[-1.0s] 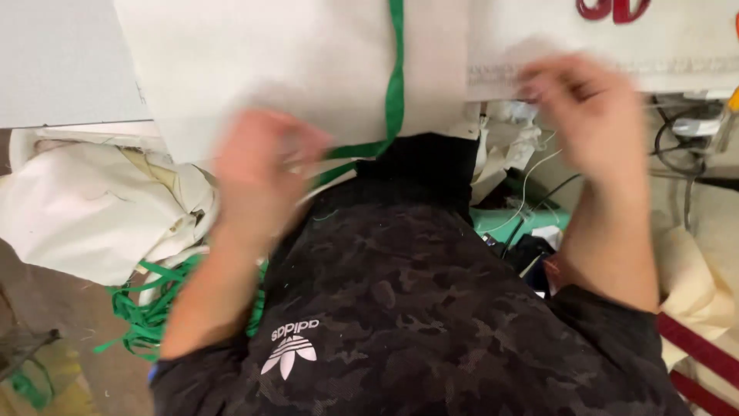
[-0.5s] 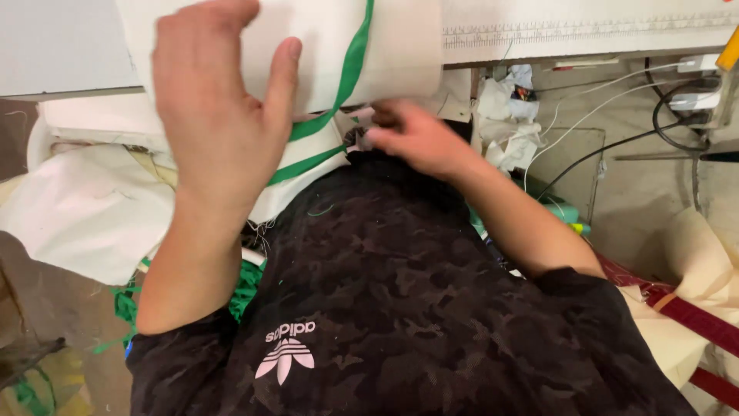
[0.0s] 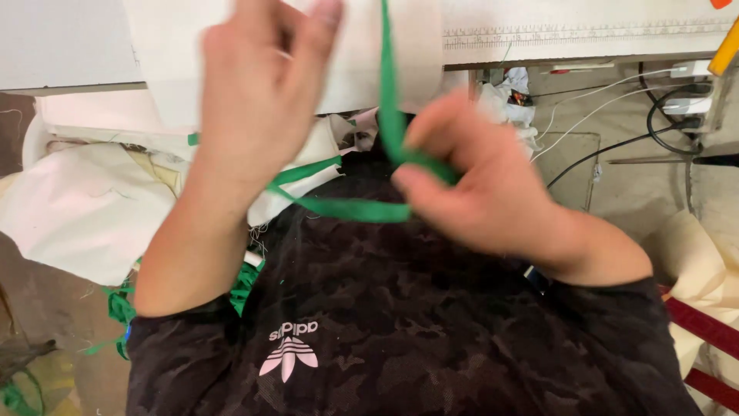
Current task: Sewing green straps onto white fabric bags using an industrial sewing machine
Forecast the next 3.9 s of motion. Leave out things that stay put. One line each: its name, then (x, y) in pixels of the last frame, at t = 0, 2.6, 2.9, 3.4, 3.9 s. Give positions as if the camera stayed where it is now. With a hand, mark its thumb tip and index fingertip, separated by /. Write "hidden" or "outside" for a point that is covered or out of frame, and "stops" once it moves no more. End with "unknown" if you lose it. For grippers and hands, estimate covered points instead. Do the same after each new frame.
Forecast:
white fabric panel: (312, 52) (258, 22) (261, 11) outside hidden
green strap: (395, 133) (371, 57) (373, 49) (369, 28) (392, 37)
right hand: (405, 173)/(420, 152) (376, 67)/(376, 6) (376, 63)/(376, 1) (373, 29)/outside (415, 70)/(427, 59)

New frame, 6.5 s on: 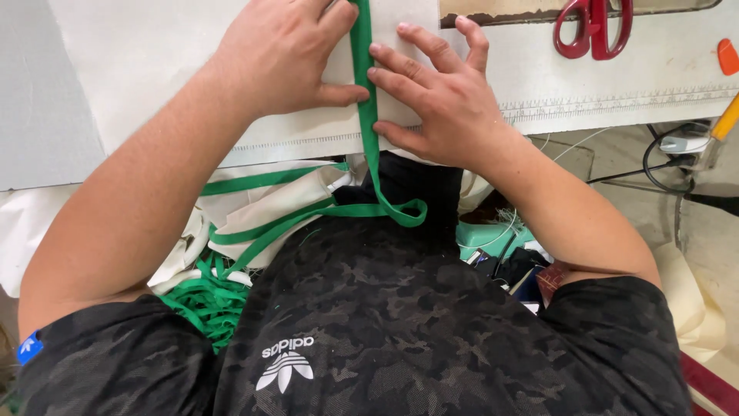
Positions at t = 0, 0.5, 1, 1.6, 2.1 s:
white fabric panel: (242, 64) (239, 24) (251, 61) stops
green strap: (367, 110) (365, 88) (372, 125) (367, 110) (372, 113)
long yellow ruler: (727, 118) (727, 118) (727, 118) outside (667, 157)
right hand: (371, 120)/(371, 72) (370, 91)/(370, 39) (481, 86)/(496, 37) (725, 89)/(714, 101) (596, 215)/(609, 191)

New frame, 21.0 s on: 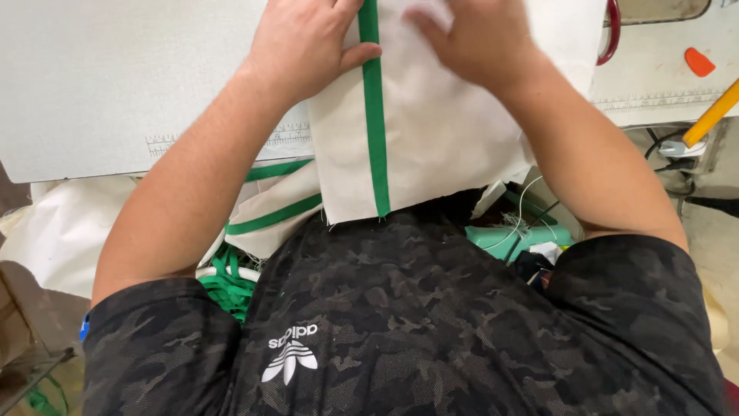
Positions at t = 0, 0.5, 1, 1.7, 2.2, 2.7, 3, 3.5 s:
white fabric panel: hidden hidden (459, 110) (462, 97) (460, 71) (454, 89) (441, 97) (443, 95)
green strap: hidden hidden (387, 113) (383, 110) (378, 85) (376, 92) (379, 105) (378, 102)

